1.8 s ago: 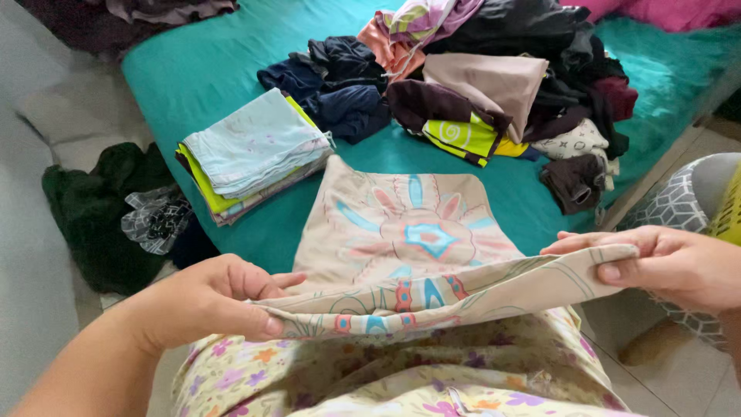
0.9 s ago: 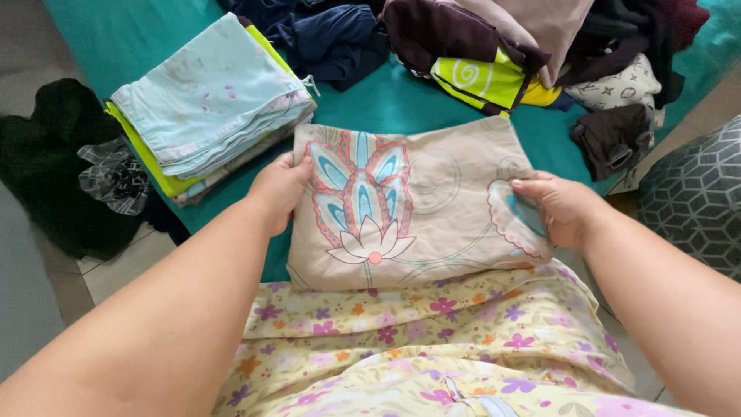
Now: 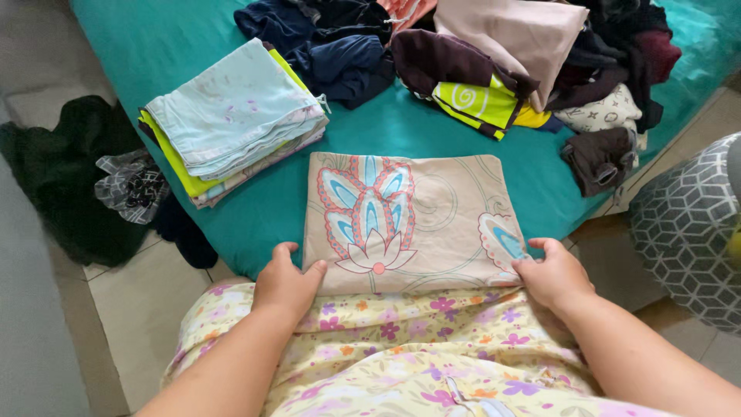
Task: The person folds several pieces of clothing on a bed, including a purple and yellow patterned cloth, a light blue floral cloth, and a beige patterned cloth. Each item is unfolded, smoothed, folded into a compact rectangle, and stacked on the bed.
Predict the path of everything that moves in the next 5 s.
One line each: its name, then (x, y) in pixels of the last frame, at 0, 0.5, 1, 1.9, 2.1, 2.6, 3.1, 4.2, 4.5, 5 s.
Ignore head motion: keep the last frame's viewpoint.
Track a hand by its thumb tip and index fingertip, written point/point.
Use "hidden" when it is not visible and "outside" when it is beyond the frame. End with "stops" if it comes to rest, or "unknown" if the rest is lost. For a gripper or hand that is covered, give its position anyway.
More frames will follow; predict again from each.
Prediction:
beige patterned cloth: (413, 224) (421, 224) (483, 194) (473, 224) (467, 203) (396, 226) (389, 210) (305, 69) (238, 106) (229, 118)
left hand: (323, 262)/(291, 247) (325, 237)/(322, 249) (512, 218)/(508, 206) (442, 269)/(420, 236) (406, 222)/(366, 198) (357, 260)/(340, 260) (378, 277)/(351, 230) (275, 141)/(245, 102) (219, 155)/(183, 116) (253, 132)/(229, 103)
right hand: (512, 261)/(529, 244) (382, 304)/(386, 243) (548, 182)/(481, 196) (491, 224)/(475, 214) (478, 197)/(441, 179) (448, 133)/(447, 108) (389, 257)/(389, 222) (391, 44)/(371, 27) (304, 89)/(302, 79) (248, 124)/(244, 92)

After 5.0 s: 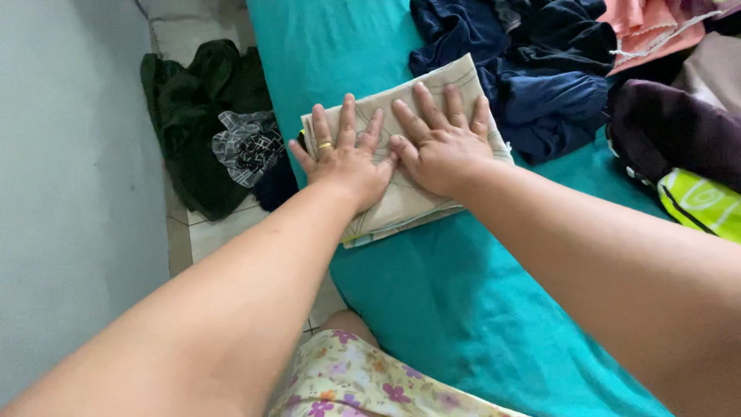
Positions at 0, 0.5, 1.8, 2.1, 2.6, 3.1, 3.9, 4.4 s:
beige patterned cloth: (399, 151) (394, 137) (417, 134) stops
purple and yellow patterned cloth: (683, 156) (683, 156) (683, 156) (684, 150) (665, 176) (696, 262) (700, 337) outside
left hand: (402, 156)/(380, 107) (412, 151)/(376, 99) (559, 303)/(564, 233) (547, 303)/(555, 241) (622, 274)/(565, 230) (589, 225)/(561, 237) (579, 369)/(558, 327) outside
right hand: (398, 143)/(402, 97) (396, 115)/(413, 77) (680, 245)/(671, 235) outside (706, 199)/(704, 196) outside outside (701, 371)/(671, 336)

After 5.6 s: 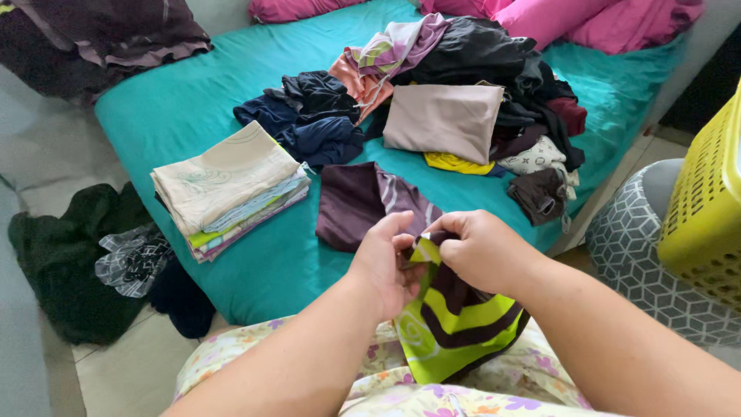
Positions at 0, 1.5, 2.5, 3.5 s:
purple and yellow patterned cloth: (423, 266) (356, 232) (418, 203) (441, 242)
left hand: (409, 211)/(416, 236) (194, 336)/(180, 313) (530, 280)/(540, 254) (386, 305)/(361, 297)
right hand: (443, 254)/(421, 246) (567, 259)/(548, 254) (556, 239)/(500, 249) (548, 322)/(535, 331)

